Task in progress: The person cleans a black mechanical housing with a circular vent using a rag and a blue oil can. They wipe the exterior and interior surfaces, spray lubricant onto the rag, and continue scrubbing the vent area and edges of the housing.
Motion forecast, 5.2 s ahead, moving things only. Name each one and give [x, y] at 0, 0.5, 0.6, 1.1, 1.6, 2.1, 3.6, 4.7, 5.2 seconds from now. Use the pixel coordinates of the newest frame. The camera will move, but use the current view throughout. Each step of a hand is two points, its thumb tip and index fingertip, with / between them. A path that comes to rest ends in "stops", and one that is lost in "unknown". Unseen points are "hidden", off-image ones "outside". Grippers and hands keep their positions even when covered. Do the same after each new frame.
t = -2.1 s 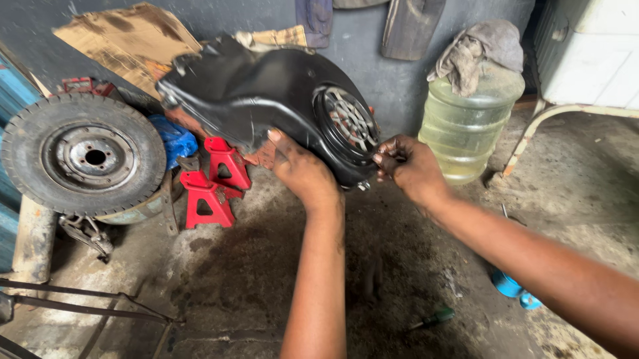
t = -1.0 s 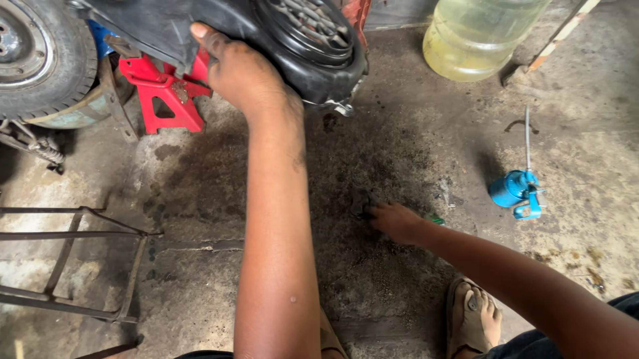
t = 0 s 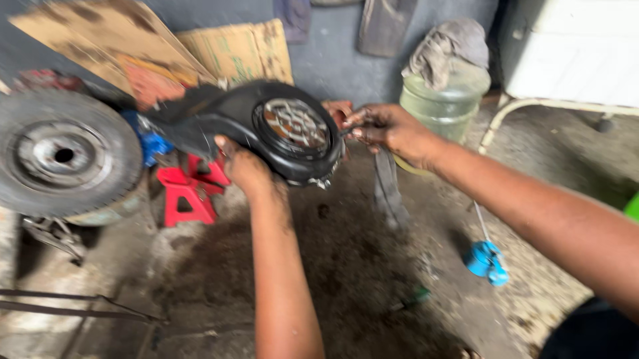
black housing with circular vent: [250, 122] [264, 87] [263, 81] [275, 79] [280, 82] [292, 83] [308, 94] [293, 86] [289, 85]
dark gray rag: [387, 184] [396, 213] [403, 191] [388, 188] [384, 196] [383, 214] [348, 213] [376, 193] [353, 209]
left hand: [218, 138]/[240, 125] [228, 120]/[260, 107] [231, 123]/[262, 106] [243, 118]/[273, 115] [263, 110]/[282, 143] [269, 112]/[288, 142] [290, 106]/[303, 141] [277, 115]/[297, 146] [286, 122]/[313, 142]
right hand: [358, 134]/[347, 126] [368, 119]/[367, 114] [367, 103]/[368, 98] [373, 122]/[374, 117] [372, 156]/[356, 145] [384, 166]/[361, 156] [371, 177]/[355, 168] [372, 161]/[365, 154] [366, 173]/[355, 159]

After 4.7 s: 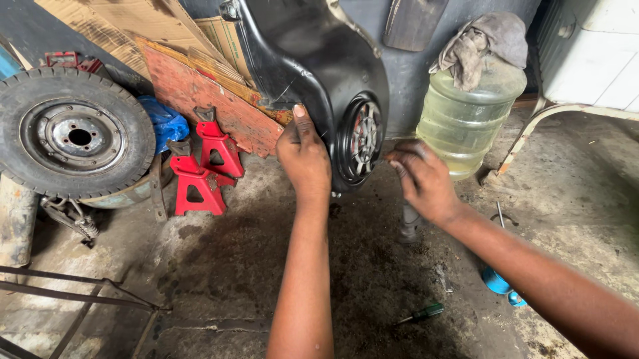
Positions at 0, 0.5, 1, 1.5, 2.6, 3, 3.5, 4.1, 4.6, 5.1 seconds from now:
black housing with circular vent: [318, 78] [313, 76] [309, 74] [311, 60] [320, 64] [327, 60] [310, 103] [293, 38] [303, 105] [308, 99]
dark gray rag: [409, 214] [378, 229] [390, 222] [394, 221] [398, 216] [376, 246] [397, 214] [422, 202] [435, 244] [414, 206]
left hand: [298, 108]/[316, 143] [306, 117]/[334, 140] [300, 124]/[328, 146] [297, 121]/[327, 131] [308, 125]/[335, 138] [311, 125]/[328, 156] [297, 142]/[333, 148] [310, 136]/[340, 125] [183, 97]/[192, 105] [182, 86]/[202, 97]
right hand: [395, 165]/[389, 157] [388, 178]/[377, 162] [386, 178]/[376, 162] [393, 168]/[387, 154] [378, 175]/[370, 163] [371, 180]/[371, 172] [371, 174]/[370, 167] [402, 125]/[408, 120] [408, 155]/[409, 139] [412, 171]/[406, 155]

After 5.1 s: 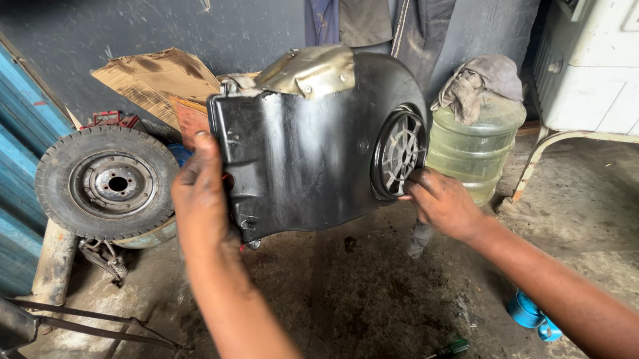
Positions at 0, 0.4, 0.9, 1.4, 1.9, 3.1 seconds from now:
black housing with circular vent: [318, 145] [337, 121] [333, 112] [334, 119] [352, 126] [348, 121]
dark gray rag: [421, 234] [437, 248] [437, 206] [418, 232] [435, 220] [413, 231]
left hand: [218, 141]/[232, 148] [236, 146]/[247, 163] [223, 152]/[241, 156] [243, 149]/[256, 169] [271, 144]/[279, 167] [246, 153]/[263, 176]
right hand: [418, 201]/[410, 187] [420, 160]/[417, 152] [446, 140]/[443, 140] [418, 163]/[415, 155] [412, 174]/[406, 165] [418, 163]/[415, 157]

